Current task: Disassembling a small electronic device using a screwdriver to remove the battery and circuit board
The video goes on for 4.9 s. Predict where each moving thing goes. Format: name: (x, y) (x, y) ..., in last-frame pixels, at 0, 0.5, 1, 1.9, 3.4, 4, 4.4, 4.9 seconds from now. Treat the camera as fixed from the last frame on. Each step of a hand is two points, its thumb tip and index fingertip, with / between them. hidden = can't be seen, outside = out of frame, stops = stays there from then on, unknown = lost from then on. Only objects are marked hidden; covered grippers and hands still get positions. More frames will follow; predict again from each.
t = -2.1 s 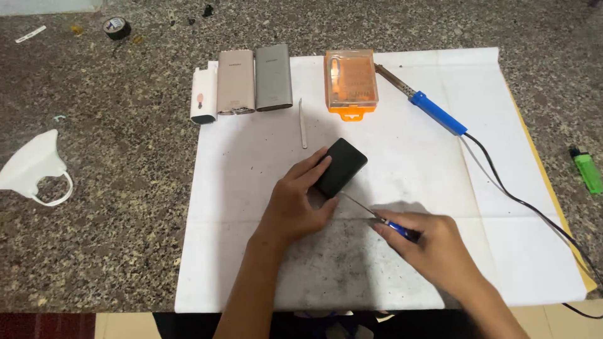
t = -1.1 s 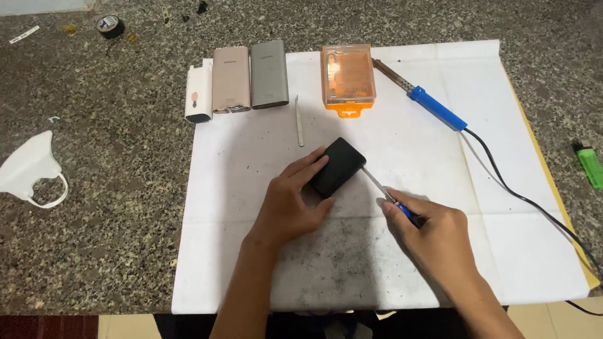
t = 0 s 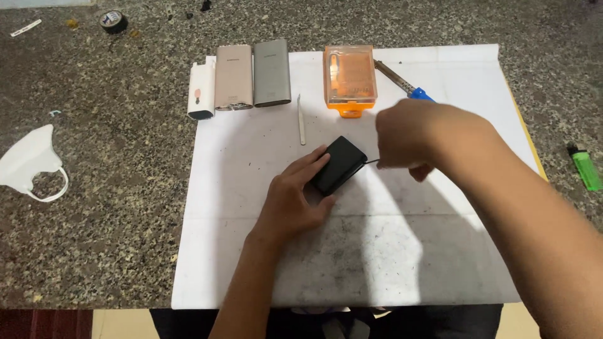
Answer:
blue-handled screwdriver: (375, 161) (369, 157) (401, 195) (390, 211) hidden (381, 180) (388, 215) (378, 223)
right hand: (379, 163)/(392, 168) (374, 156)/(396, 155) (400, 209)/(393, 195) (381, 219)/(375, 204) (373, 171)/(358, 151) (385, 192)/(381, 189) (381, 224)/(381, 211) (370, 231)/(368, 219)

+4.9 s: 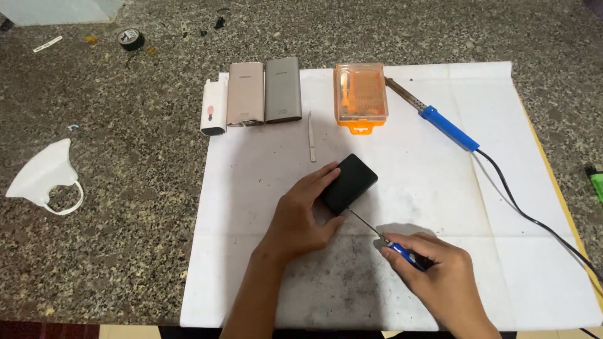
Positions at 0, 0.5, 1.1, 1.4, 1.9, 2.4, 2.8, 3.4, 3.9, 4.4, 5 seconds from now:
blue-handled screwdriver: (391, 245) (389, 246) (390, 248) (391, 248) (391, 225) (370, 211) (358, 207) (398, 237) (396, 244) (395, 245) (376, 243)
left hand: (338, 219)/(339, 169) (342, 219)/(334, 166) (343, 219)/(334, 166) (342, 218)/(335, 166) (341, 218)/(335, 166) (343, 217)/(337, 165) (346, 217)/(336, 167) (345, 218)/(335, 165) (343, 219)/(336, 166) (341, 219)/(336, 166) (338, 199)/(304, 146)
right hand: (382, 252)/(381, 240) (382, 252)/(383, 241) (383, 253)/(383, 242) (385, 253)/(382, 244) (387, 235)/(383, 228) (384, 211)/(383, 215) (360, 196)/(374, 201) (397, 249)/(390, 238) (389, 250)/(386, 238) (385, 250)/(382, 240) (370, 250)/(366, 237)

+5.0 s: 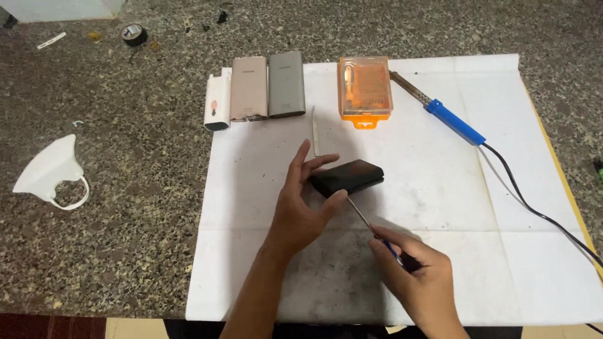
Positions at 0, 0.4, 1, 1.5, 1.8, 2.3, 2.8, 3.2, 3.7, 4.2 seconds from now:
blue-handled screwdriver: (381, 238) (377, 233) (383, 232) (398, 239) (405, 230) (406, 217) (400, 207) (383, 193) (378, 191) (396, 178)
left hand: (342, 194)/(307, 140) (343, 193)/(315, 148) (347, 197)/(323, 150) (352, 213)/(338, 158) (349, 213)/(339, 160) (349, 214)/(338, 161) (348, 213)/(339, 162) (353, 209)/(337, 161) stops
right hand: (374, 245)/(370, 232) (373, 239)/(368, 227) (379, 240)/(376, 225) (393, 246)/(390, 229) (397, 236)/(392, 220) (400, 223)/(395, 216) (400, 212)/(396, 212) (391, 194)/(398, 196) (390, 184)/(397, 185) (387, 183)/(399, 178)

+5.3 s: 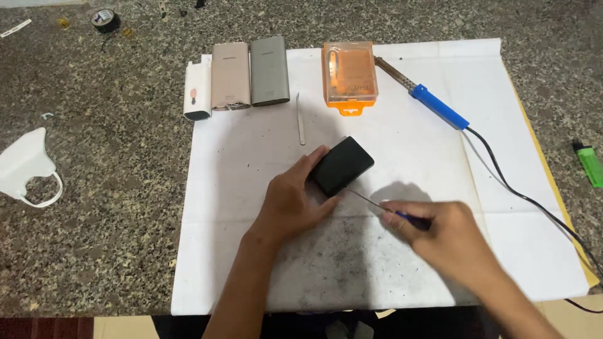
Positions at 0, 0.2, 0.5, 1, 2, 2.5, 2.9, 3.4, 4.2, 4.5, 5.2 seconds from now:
blue-handled screwdriver: (394, 212) (386, 223) (385, 221) (376, 221) (395, 225) (389, 208) (368, 190) (360, 188) (390, 211) (386, 221) (402, 226)
black plastic cover: (341, 165) (341, 165) (341, 161) (339, 158) (351, 170) (346, 167) (348, 167) (346, 159) (342, 161) (303, 136) (274, 176)
left hand: (334, 200)/(324, 148) (335, 199)/(325, 147) (338, 195)/(318, 141) (336, 185)/(325, 155) (345, 208)/(342, 178) (342, 204)/(330, 155) (346, 198)/(337, 157) (340, 183)/(343, 152) (339, 190)/(330, 153) (296, 160)/(293, 137) (292, 198)/(252, 166)
right hand: (385, 220)/(382, 210) (380, 228)/(376, 214) (379, 225)/(376, 210) (371, 227)/(365, 211) (389, 232)/(381, 222) (383, 213)/(386, 218) (388, 187)/(391, 196) (385, 174)/(387, 185) (385, 218)/(377, 213) (381, 228)/(373, 220) (398, 233)/(394, 214)

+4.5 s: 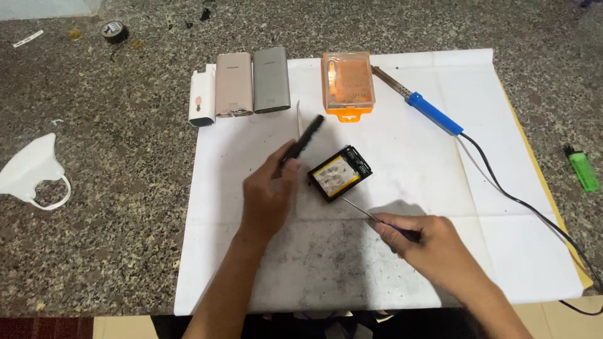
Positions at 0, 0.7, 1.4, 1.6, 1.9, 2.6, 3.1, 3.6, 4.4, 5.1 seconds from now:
blue-handled screwdriver: (383, 223) (398, 228) (402, 228) (405, 225) (406, 222) (406, 222) (405, 220) (404, 222) (409, 220) (430, 209)
black power bank body with battery: (339, 174) (339, 174) (339, 174) (345, 173) (354, 194) (353, 193) (353, 194) (353, 195) (355, 196) (355, 202)
black plastic cover: (301, 141) (273, 180) (240, 166) stops
left hand: (295, 164)/(292, 142) (291, 201)/(252, 170) (335, 204)/(307, 157) (351, 201)/(331, 154) (370, 226)/(337, 173) (356, 192)/(340, 177) (337, 179)/(335, 157) (336, 178)/(333, 164) (362, 231)/(345, 165) (346, 224)/(349, 172)
right hand: (378, 231)/(370, 223) (393, 234)/(390, 216) (396, 234)/(393, 216) (399, 232)/(396, 214) (403, 229)/(400, 214) (404, 229)/(400, 212) (403, 230)/(401, 213) (402, 231)/(400, 214) (405, 229)/(405, 210) (435, 229)/(447, 201)

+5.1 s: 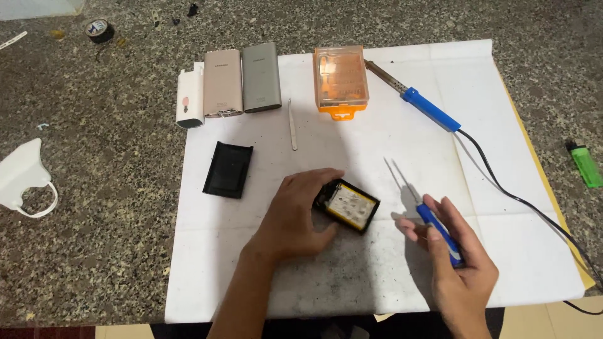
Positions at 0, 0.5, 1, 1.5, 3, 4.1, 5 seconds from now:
blue-handled screwdriver: (425, 211) (443, 204) (465, 229) (457, 212) (448, 221) (448, 221) (443, 223)
left hand: (339, 227)/(341, 174) (339, 234)/(343, 176) (345, 235)/(344, 179) (335, 226)/(341, 173) (343, 181)/(343, 164) (343, 192)/(340, 161) (368, 246)/(345, 170)
right hand: (431, 232)/(443, 202) (454, 227)/(473, 196) (512, 220)/(479, 198) (481, 223)/(475, 198) (474, 219)/(472, 199) (475, 218)/(473, 199) (458, 230)/(500, 200)

